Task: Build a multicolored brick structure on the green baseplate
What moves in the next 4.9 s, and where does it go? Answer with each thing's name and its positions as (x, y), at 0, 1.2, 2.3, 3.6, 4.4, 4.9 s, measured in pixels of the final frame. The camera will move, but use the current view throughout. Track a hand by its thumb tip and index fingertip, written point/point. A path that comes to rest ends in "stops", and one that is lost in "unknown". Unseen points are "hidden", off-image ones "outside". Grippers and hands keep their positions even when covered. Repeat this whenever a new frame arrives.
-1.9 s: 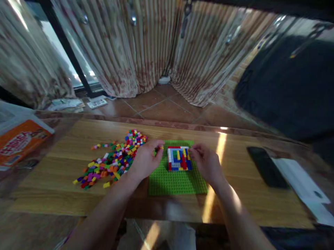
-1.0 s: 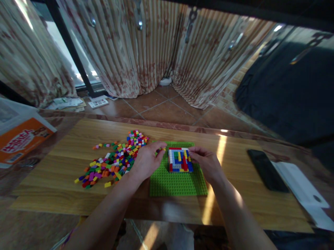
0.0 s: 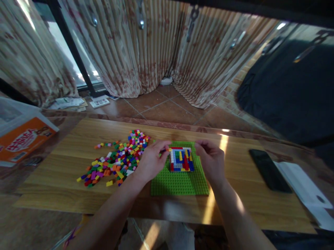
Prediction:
small yellow brick: (170, 149) (193, 145) (191, 152) hidden hidden hidden
small purple brick: hidden (164, 147) (165, 148) (173, 152) (168, 149) (169, 149)
small orange brick: hidden hidden hidden (177, 151) (188, 148) (195, 148)
right hand: (195, 144)/(195, 145) (194, 146)/(193, 146) (191, 154)/(191, 153) (178, 154)/(174, 151) (189, 149)/(190, 149) (196, 149)/(195, 146)

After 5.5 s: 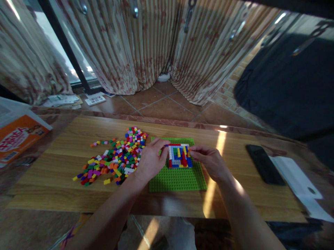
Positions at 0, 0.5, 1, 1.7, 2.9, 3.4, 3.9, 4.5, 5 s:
small purple brick: (166, 146) (167, 146) (169, 147) (174, 148) (192, 147) (187, 149) hidden hidden hidden
left hand: (167, 147)/(171, 146) (168, 147)/(171, 146) (169, 149)/(173, 146) (173, 151)/(176, 144) (148, 138)/(149, 132) (148, 139)/(149, 135) (149, 141)/(151, 138) (145, 139)/(146, 135) (139, 142)/(142, 139)
right hand: (190, 153)/(189, 150) (189, 154)/(189, 152) (189, 153)/(193, 150) (179, 152)/(173, 146) (193, 149)/(191, 146) (189, 151)/(186, 150) (183, 149)/(182, 148) stops

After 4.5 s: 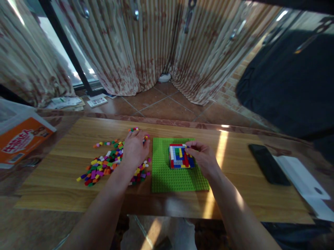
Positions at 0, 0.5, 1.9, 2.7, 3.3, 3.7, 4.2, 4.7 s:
left hand: (148, 140)/(149, 136) (142, 143)/(145, 140) (186, 149)/(188, 149) (185, 150)/(187, 151) (182, 148)/(185, 150) (184, 150)/(187, 151) (185, 150)/(187, 151) (178, 145)/(182, 144)
right hand: (185, 149)/(186, 147) (184, 149)/(185, 147) (191, 141)/(187, 143) (191, 143)/(187, 144) (187, 146)/(186, 145) (188, 149)/(186, 146) stops

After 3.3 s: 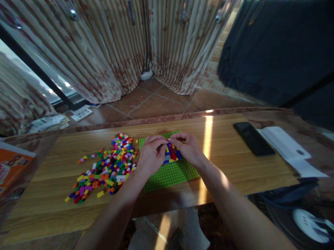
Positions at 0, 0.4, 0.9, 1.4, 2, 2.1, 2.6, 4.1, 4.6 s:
left hand: (165, 144)/(169, 145) (168, 145)/(171, 145) (169, 145)/(172, 145) (161, 142)/(165, 140) (126, 140)/(129, 137) (129, 141)/(131, 138) (132, 138)/(135, 138) (149, 142)/(153, 139) (148, 142)/(152, 139)
right hand: (170, 140)/(170, 139) (172, 143)/(170, 141) (173, 143)/(170, 141) (172, 144)/(170, 140) (170, 145)/(169, 141) (170, 145)/(170, 141) (173, 139)/(173, 137) (180, 135)/(174, 134) (180, 145)/(177, 144)

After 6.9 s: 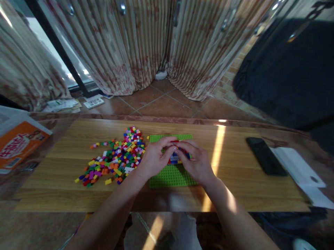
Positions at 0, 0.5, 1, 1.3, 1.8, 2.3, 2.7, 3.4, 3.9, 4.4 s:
small orange brick: (176, 144) (192, 140) (190, 148) (188, 148) (188, 149) hidden hidden hidden hidden hidden
left hand: (175, 148)/(177, 140) (169, 143)/(171, 137) (167, 142)/(170, 137) (166, 143)/(170, 138) (171, 147)/(172, 143) (172, 147)/(173, 143) (174, 145)/(174, 140) (148, 136)/(150, 137) (173, 145)/(179, 145) (176, 147)/(180, 145)
right hand: (177, 150)/(171, 146) (191, 142)/(188, 140) (191, 151)/(191, 149) (187, 151)/(188, 150) (186, 150)/(189, 150) (188, 143)/(189, 145) (186, 143)/(187, 144) (193, 141)/(191, 142) (192, 139)/(189, 141) (191, 140)/(188, 141)

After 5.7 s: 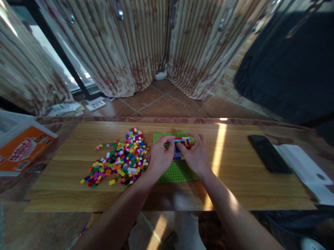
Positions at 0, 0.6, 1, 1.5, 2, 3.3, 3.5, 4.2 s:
left hand: (172, 144)/(175, 139) (144, 141)/(147, 139) (145, 147)/(147, 150) (166, 143)/(169, 144) (175, 146)/(179, 145) (176, 146)/(178, 144) (174, 144)/(178, 143) (172, 143)/(176, 143)
right hand: (180, 143)/(187, 133) (179, 144)/(184, 137) (179, 144)/(183, 137) (185, 136)/(185, 135) (187, 138)/(185, 135) (181, 142)/(181, 136) (181, 142)/(182, 137) (178, 145)/(181, 137)

